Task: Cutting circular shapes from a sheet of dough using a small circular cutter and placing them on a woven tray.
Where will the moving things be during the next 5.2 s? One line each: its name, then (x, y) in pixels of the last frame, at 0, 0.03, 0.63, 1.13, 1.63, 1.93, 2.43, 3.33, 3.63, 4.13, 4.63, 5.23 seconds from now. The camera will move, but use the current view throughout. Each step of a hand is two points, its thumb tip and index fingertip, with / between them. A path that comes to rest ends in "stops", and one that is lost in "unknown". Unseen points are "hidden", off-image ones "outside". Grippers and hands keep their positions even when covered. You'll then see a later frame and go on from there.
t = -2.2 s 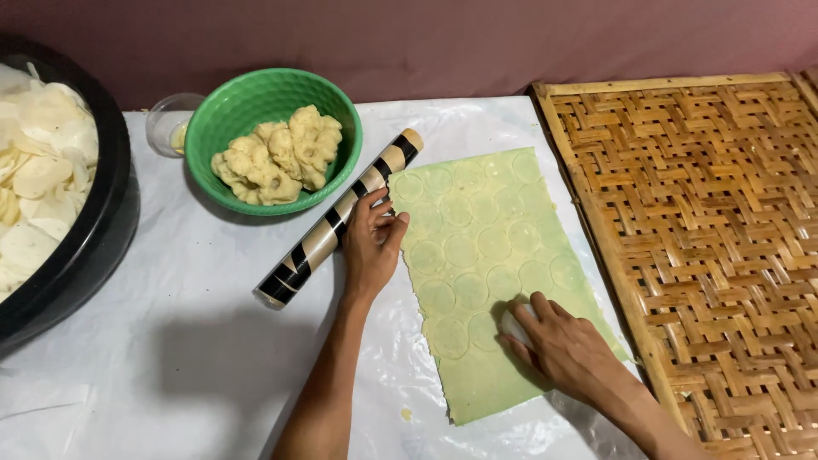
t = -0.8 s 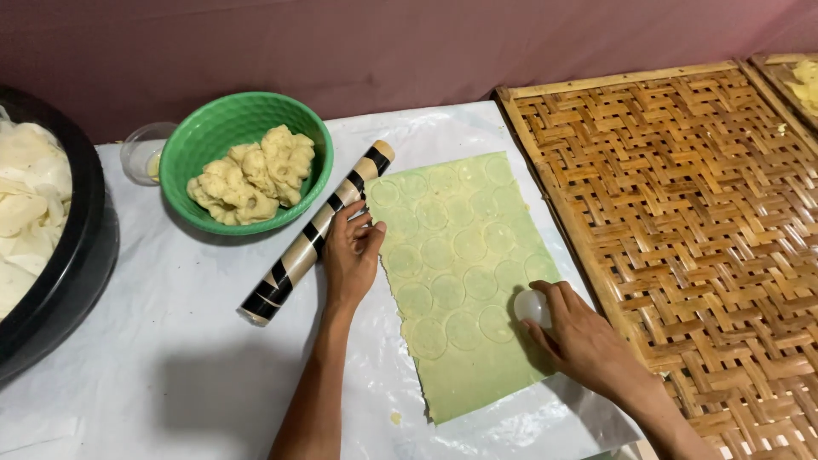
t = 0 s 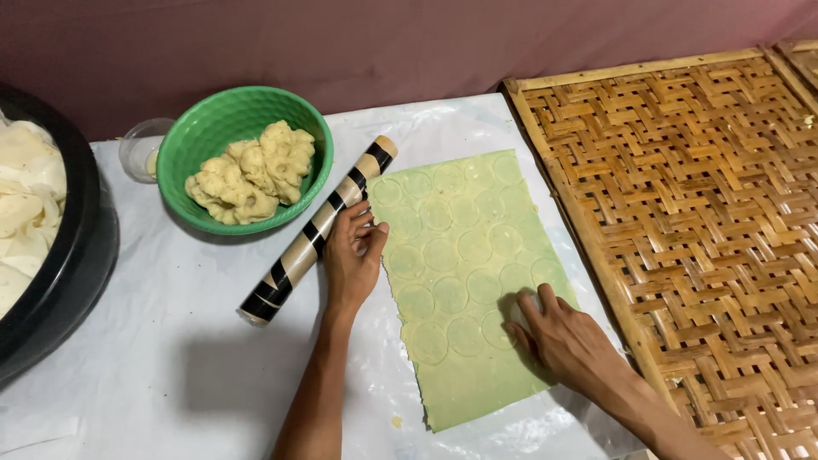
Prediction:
small translucent round cutter: (525, 313) (524, 314) (531, 313) (566, 312) (563, 314) (564, 306) (463, 384) (450, 389) (448, 388) (486, 361) (492, 332) (486, 340)
green board with dough sheet: (470, 284) (470, 284) (470, 284) (470, 284) (470, 284) (470, 284) (470, 284) (470, 284) (470, 284) (478, 282) (475, 247) (474, 247)
left hand: (384, 229)/(368, 206) (384, 229)/(368, 207) (387, 228)/(371, 205) (390, 228)/(374, 204) (388, 229)/(371, 206) (387, 229)/(370, 206) (382, 228)/(367, 207) (382, 226)/(368, 205) (382, 228)/(368, 206) (373, 224)/(379, 223) (378, 229)/(381, 211) (382, 229)/(383, 211)
right hand: (510, 325)/(522, 309) (511, 328)/(521, 312) (524, 321)/(526, 302) (556, 321)/(565, 298) (551, 321)/(560, 300) (556, 314)/(564, 298) (452, 404)/(453, 353) (435, 410)/(440, 371) (431, 411)/(439, 369) (478, 383)/(499, 337) (481, 349)/(496, 303) (474, 352)/(490, 322)

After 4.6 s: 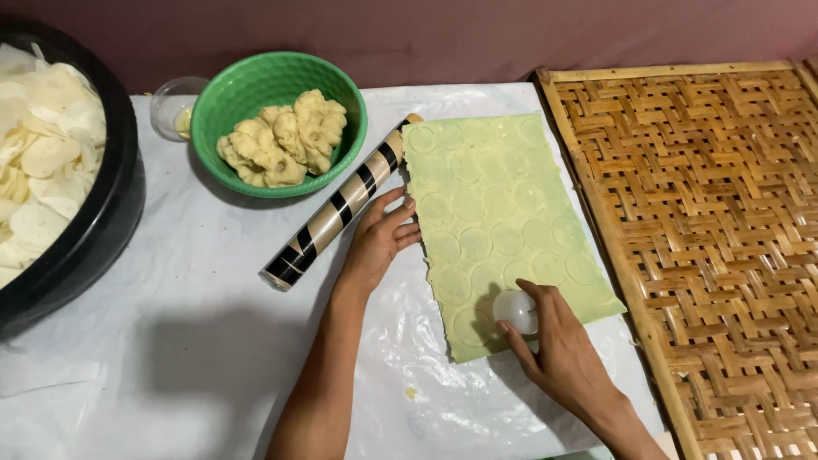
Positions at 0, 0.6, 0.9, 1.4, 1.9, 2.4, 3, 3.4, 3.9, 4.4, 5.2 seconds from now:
small translucent round cutter: (515, 312) (504, 322) (502, 320) (504, 319) (526, 314) (535, 316) (533, 317) (580, 306) (565, 307) (562, 308) (601, 303)
left hand: (411, 203)/(410, 188) (415, 204)/(412, 188) (415, 202)/(412, 186) (417, 204)/(413, 186) (415, 204)/(410, 186) (421, 205)/(414, 186) (420, 206)/(412, 187) (422, 207)/(415, 188) (423, 205)/(414, 186) (424, 208)/(414, 188) (412, 214)/(392, 184)
right hand: (504, 328)/(520, 285) (492, 332)/(509, 304) (476, 328)/(515, 316) (486, 319)/(507, 305) (517, 318)/(526, 291) (519, 327)/(548, 301) (520, 325)/(534, 302) (576, 314)/(584, 282) (551, 309)/(573, 289) (558, 319)/(568, 298) (600, 316)/(612, 281)

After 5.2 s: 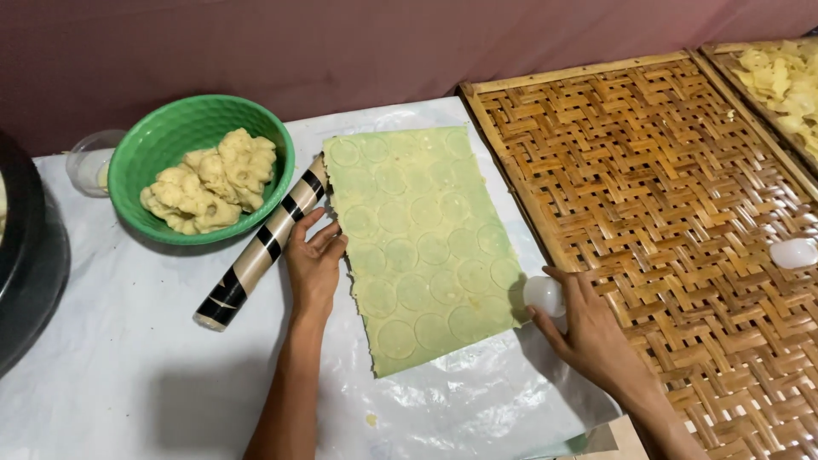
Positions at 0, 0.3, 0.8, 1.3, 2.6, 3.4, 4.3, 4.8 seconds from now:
small translucent round cutter: (543, 296) (520, 303) (517, 302) (529, 296) (146, 333) stops
green board with dough sheet: (423, 243) (424, 243) (422, 242) (425, 244) (434, 258) (446, 247) (453, 242) (446, 245)
round dough disc: hidden hidden (461, 137) (461, 137) (461, 137) (461, 137) (501, 129) (499, 97)
left hand: (345, 237)/(323, 211) (345, 237)/(325, 212) (343, 232)/(326, 210) (341, 234)/(327, 214) (361, 233)/(361, 220) (369, 239)/(364, 222) (365, 232)/(356, 218) (364, 244)/(358, 231)
right hand: (536, 311)/(546, 275) (507, 312)/(518, 290) (505, 311)/(520, 291) (521, 297)/(519, 285) (451, 243)/(468, 221) (509, 149)/(510, 138) (508, 147)/(507, 142) (500, 97)/(498, 99)

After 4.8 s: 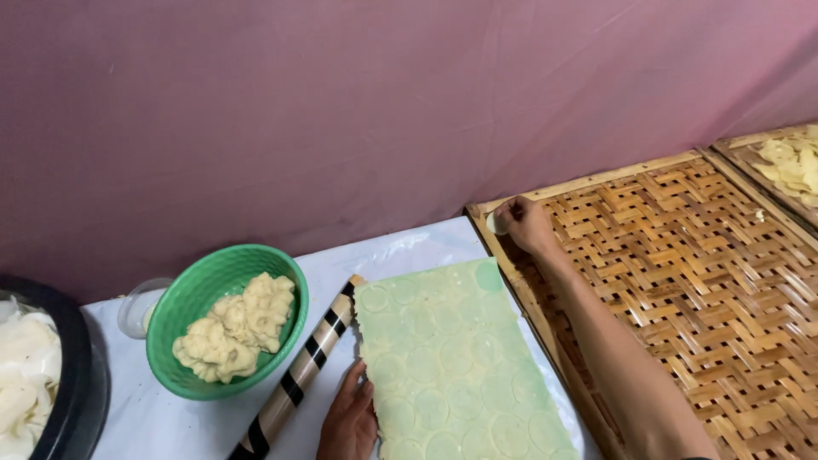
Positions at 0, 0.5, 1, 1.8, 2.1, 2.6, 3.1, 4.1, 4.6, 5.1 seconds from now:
round dough disc: (460, 280) (460, 280) (460, 280) (460, 280) (460, 280) (470, 280) (472, 266) (456, 339) (507, 281) (510, 238)
left hand: (368, 382)/(366, 360) (368, 382)/(366, 357) (369, 382)/(368, 358) (368, 381)/(370, 356) (370, 382)/(368, 356) (372, 382)/(366, 355) (372, 381)/(365, 354) (430, 359)/(428, 352) (457, 288)/(452, 276) (367, 339)/(372, 328)
right hand: (502, 212)/(500, 214) (489, 205)/(491, 207) (494, 205)/(498, 206) (502, 227)/(500, 220) (480, 283)/(481, 272) (467, 282)/(471, 279) (488, 263)/(486, 259) (456, 324)/(454, 327) (516, 286)/(520, 279) (517, 228)/(518, 226)

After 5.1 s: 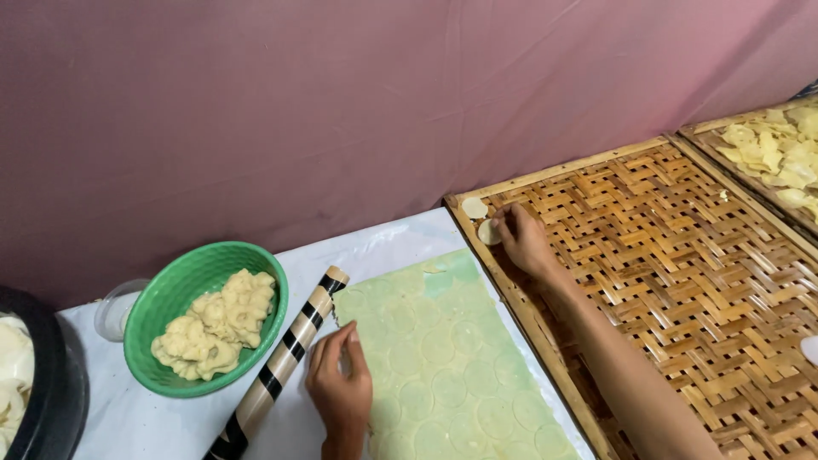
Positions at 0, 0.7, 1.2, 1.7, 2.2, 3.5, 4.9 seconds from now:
round dough disc: (489, 231) (493, 204) stops
round dough disc: hidden (406, 288) (406, 288) (406, 288) (406, 288) (424, 296) (517, 199)
left hand: (349, 334)/(353, 324) (328, 346)/(333, 338) (352, 350)/(333, 342) (333, 344)/(344, 353) stops
right hand: (496, 221)/(497, 219) (501, 194)/(502, 196) (499, 220)/(498, 220) (423, 295)/(427, 279) (416, 292)/(419, 293) (428, 292)/(432, 288) (526, 190)/(529, 190)

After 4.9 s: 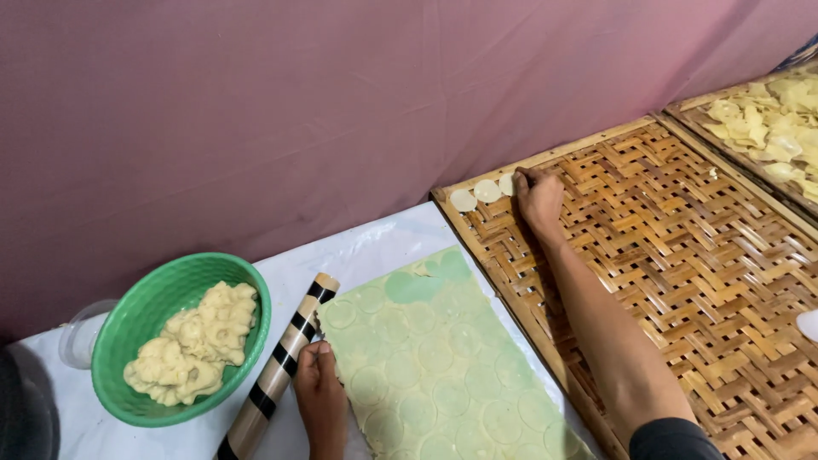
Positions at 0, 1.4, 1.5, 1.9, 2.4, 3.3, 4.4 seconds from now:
round dough disc: (421, 317) (428, 314) (430, 310) (465, 266) (529, 188) stops
right hand: (517, 174)/(520, 174) (442, 301)/(437, 298) (444, 297)/(440, 297) (481, 260)/(477, 256) (539, 177)/(540, 176) (443, 289)/(434, 280) (379, 293)/(383, 294)

